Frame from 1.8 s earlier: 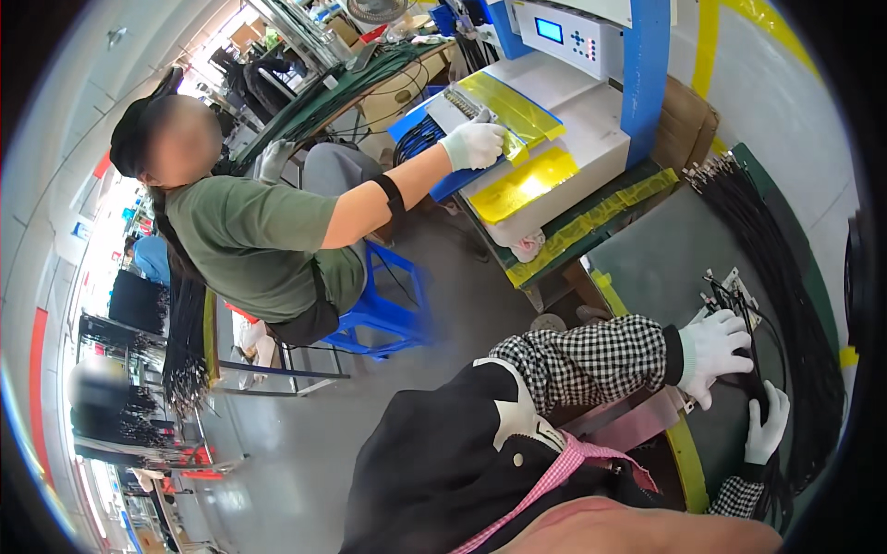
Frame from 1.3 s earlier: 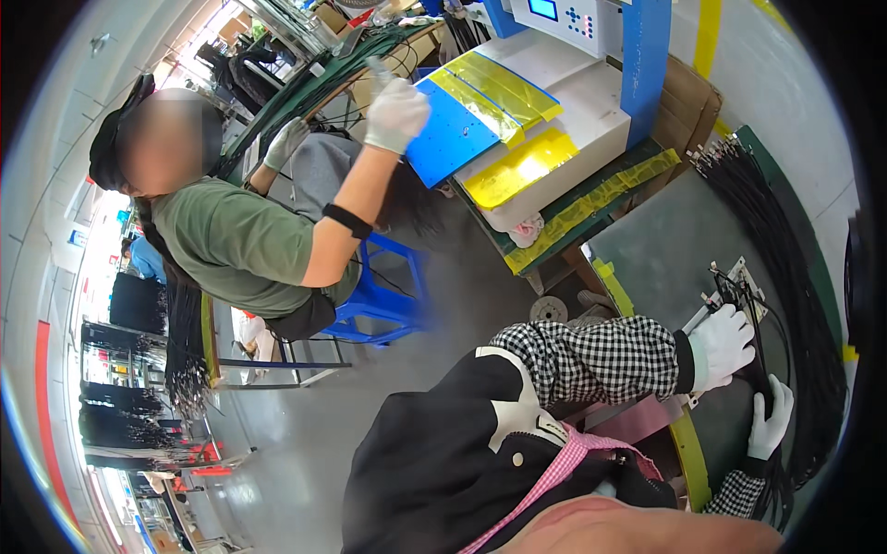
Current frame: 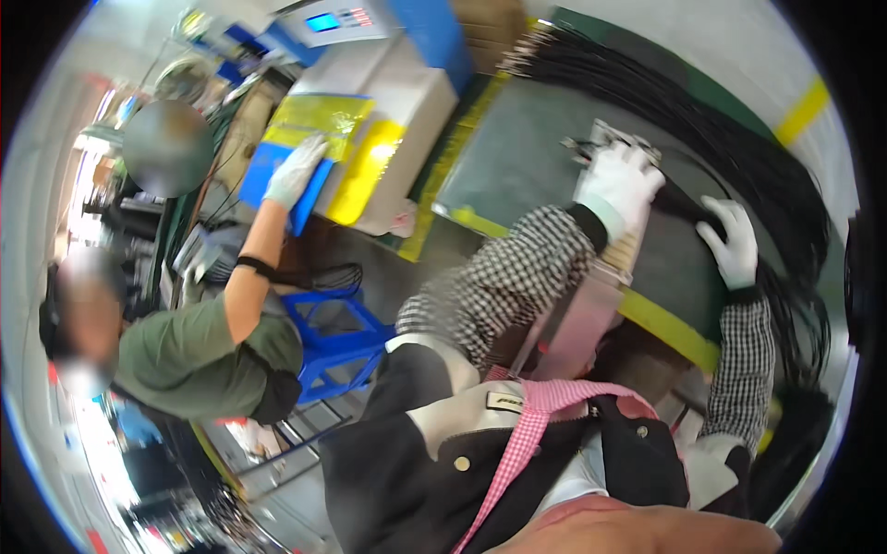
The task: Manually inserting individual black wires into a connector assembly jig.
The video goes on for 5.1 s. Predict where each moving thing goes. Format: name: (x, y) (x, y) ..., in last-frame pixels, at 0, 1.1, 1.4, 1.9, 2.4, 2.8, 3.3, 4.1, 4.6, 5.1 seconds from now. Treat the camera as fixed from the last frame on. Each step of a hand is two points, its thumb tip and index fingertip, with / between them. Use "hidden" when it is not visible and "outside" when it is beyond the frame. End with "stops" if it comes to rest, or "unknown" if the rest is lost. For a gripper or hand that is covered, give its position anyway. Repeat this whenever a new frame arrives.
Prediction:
black cable with metal plug: hidden hidden hidden (644, 267) (634, 273) (630, 268) (630, 268) (635, 293) stops
left hand: (648, 193)/(650, 180) (627, 264)/(634, 234) (587, 190)/(588, 170) (580, 231)/(588, 216) (556, 251)/(568, 234) (559, 255)/(570, 237) (589, 276)/(589, 252) (619, 310)/(617, 259) (623, 328)/(623, 278) (594, 302)/(611, 276)
right hand: (705, 230)/(706, 201) (688, 216)/(692, 192) (623, 202)/(623, 178) (646, 278)/(648, 259) (643, 279)/(641, 270) (642, 280)/(640, 267) (644, 292)/(636, 273) (680, 183)/(679, 173) (715, 184)/(715, 175) (664, 294)/(663, 289)

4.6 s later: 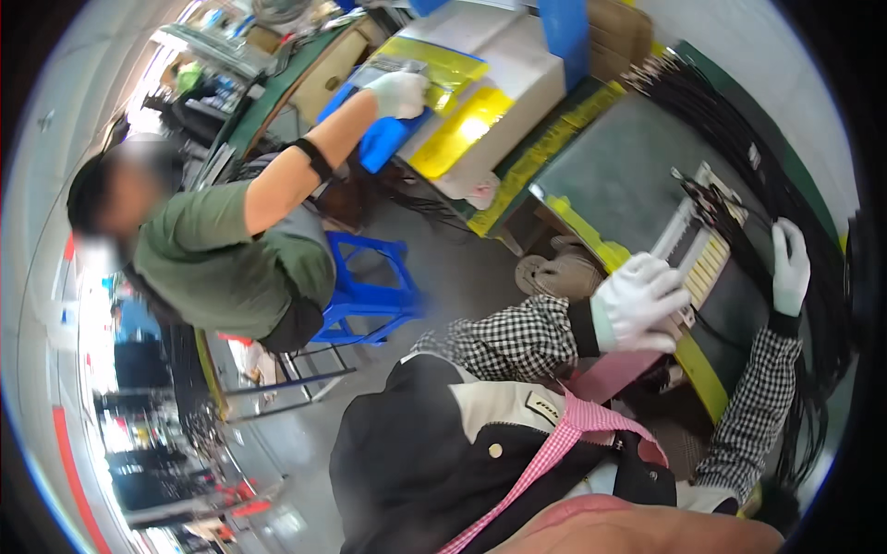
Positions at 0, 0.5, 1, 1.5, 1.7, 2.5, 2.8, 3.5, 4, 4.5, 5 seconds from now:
black cable with metal plug: hidden (684, 286) (681, 279) (698, 273) (704, 266) (686, 271) (677, 281) stops
black cable with metal plug: hidden (684, 283) (681, 268) (701, 252) (711, 247) (711, 280) (694, 287) (699, 289) (714, 283) (686, 269) (680, 267)
left hand: (673, 341)/(685, 290) (651, 308)/(675, 285) (635, 272)/(650, 248) (662, 248)/(672, 231) (668, 242)/(672, 226) (653, 241)/(653, 214) (627, 251)/(638, 225) (650, 290)/(656, 265) (672, 331)/(684, 288) (653, 249)/(659, 232) (635, 240)/(646, 216)
right hand: (772, 230)/(773, 222) (713, 318)/(712, 314) (708, 316)/(708, 314) (719, 307)/(712, 307) (723, 297)/(716, 292) (710, 301)/(705, 299) (700, 305)/(704, 300) (697, 305)/(701, 303) (711, 296)/(714, 282) (698, 291)/(703, 269) (693, 285)/(695, 275)

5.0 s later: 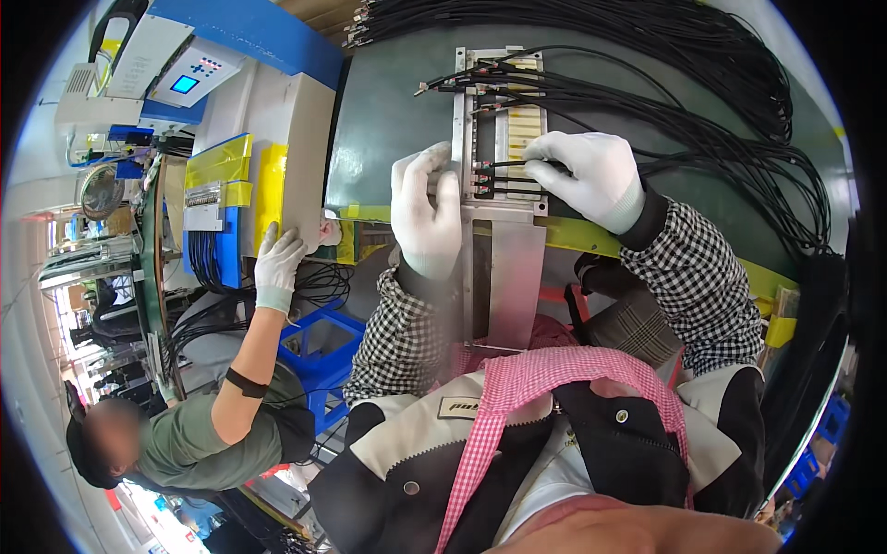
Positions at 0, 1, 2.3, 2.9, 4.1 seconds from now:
black cable with metal plug: hidden hidden (512, 155) (518, 162) (549, 171)
left hand: (448, 176)/(442, 148) (503, 192)/(499, 160) (468, 175)/(463, 155) (495, 180)/(485, 161) (543, 179)/(527, 163)
right hand: (541, 167)/(537, 156) (557, 161)/(549, 142) (556, 153)/(546, 142) (558, 159)/(555, 150) (586, 185)/(563, 149)

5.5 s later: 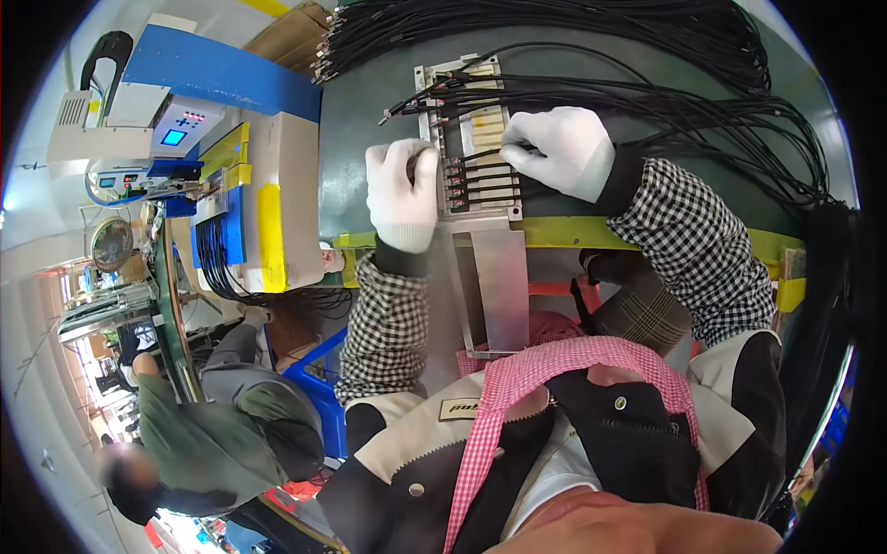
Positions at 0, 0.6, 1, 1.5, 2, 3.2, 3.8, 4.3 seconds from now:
black cable with metal plug: hidden hidden hidden (473, 130) (484, 150) (489, 145) stops
left hand: (427, 161)/(424, 153) (448, 179)/(443, 162) (455, 162)/(447, 148) (429, 140)/(431, 137) (422, 156)/(423, 142) (478, 161)/(477, 146) (431, 112)/(424, 91) (434, 114)/(428, 100)
right hand: (517, 148)/(519, 138) (517, 152)/(519, 146) (528, 171)/(511, 152) (514, 127)/(514, 115) (519, 141)/(532, 137) (519, 154)/(518, 145) (506, 88)/(506, 76) (499, 92)/(500, 81)

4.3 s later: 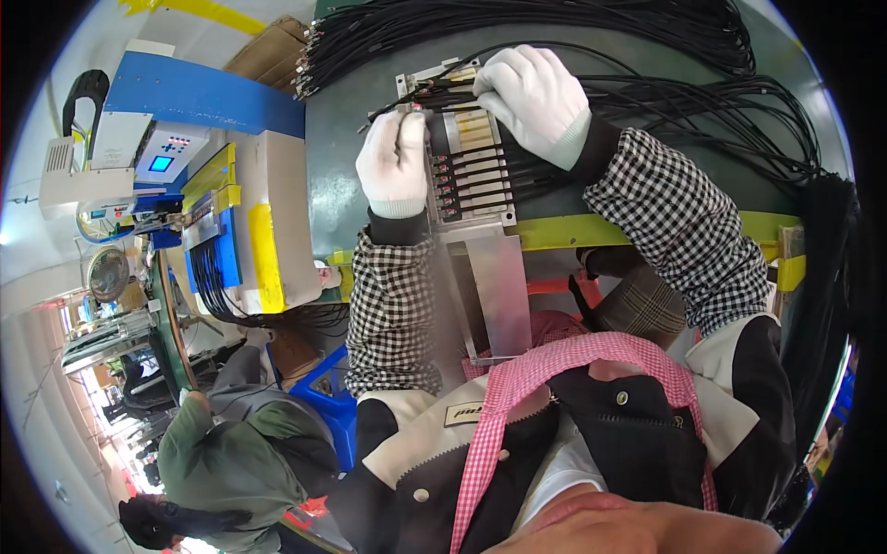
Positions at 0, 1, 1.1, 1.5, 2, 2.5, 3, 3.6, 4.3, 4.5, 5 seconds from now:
black cable with metal plug: (450, 107) (436, 146) (440, 143) (446, 139) (464, 136) stops
black cable with metal plug: hidden hidden hidden hidden hidden hidden (470, 91) (454, 137) (459, 130) (452, 130) (470, 126)
left hand: (419, 121)/(412, 108) (433, 127)/(444, 140) (434, 126)/(442, 136) (417, 151)/(409, 129) (414, 160)/(412, 138) (454, 158)/(461, 133) (450, 142)/(451, 121) (447, 145)/(446, 140) (411, 141)/(413, 124) (425, 151)/(428, 129) (454, 157)/(461, 127)
right hand: (483, 93)/(484, 83) (509, 122)/(495, 110) (514, 124)/(500, 116) (509, 125)/(501, 115) (512, 119)/(514, 113) (497, 129)/(497, 120) (511, 71)/(506, 62) (474, 142)/(465, 125) (488, 117)/(491, 115) (482, 118)/(484, 114) (510, 136)/(504, 121)

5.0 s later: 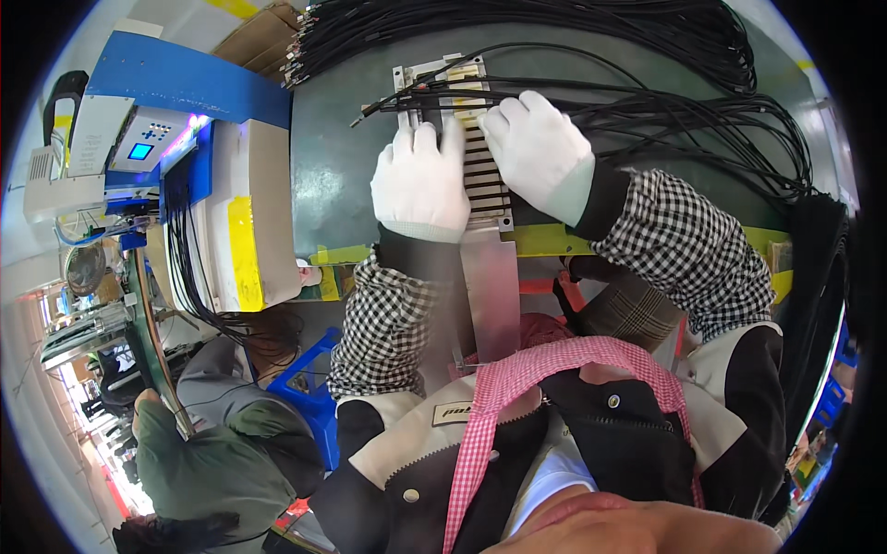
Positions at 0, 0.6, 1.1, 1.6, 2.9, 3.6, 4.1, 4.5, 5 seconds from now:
black cable with metal plug: hidden hidden hidden (462, 71) (467, 105) (469, 115) (474, 120) (477, 117) hidden
black cable with metal plug: (381, 104) (376, 87) (378, 78) stops
left hand: (449, 159)/(458, 128) (454, 93)/(446, 88) (452, 90)/(439, 83) (394, 65)/(414, 78) (462, 104)/(477, 82) (410, 139)/(409, 114) (421, 143)/(420, 118) (452, 142)/(458, 119) (465, 143)/(464, 112)
right hand: (508, 140)/(503, 124) (533, 51)/(528, 38) (568, 28)/(563, 9) (545, 68)/(531, 50) (494, 116)/(490, 98) (502, 108)/(492, 97) unknown

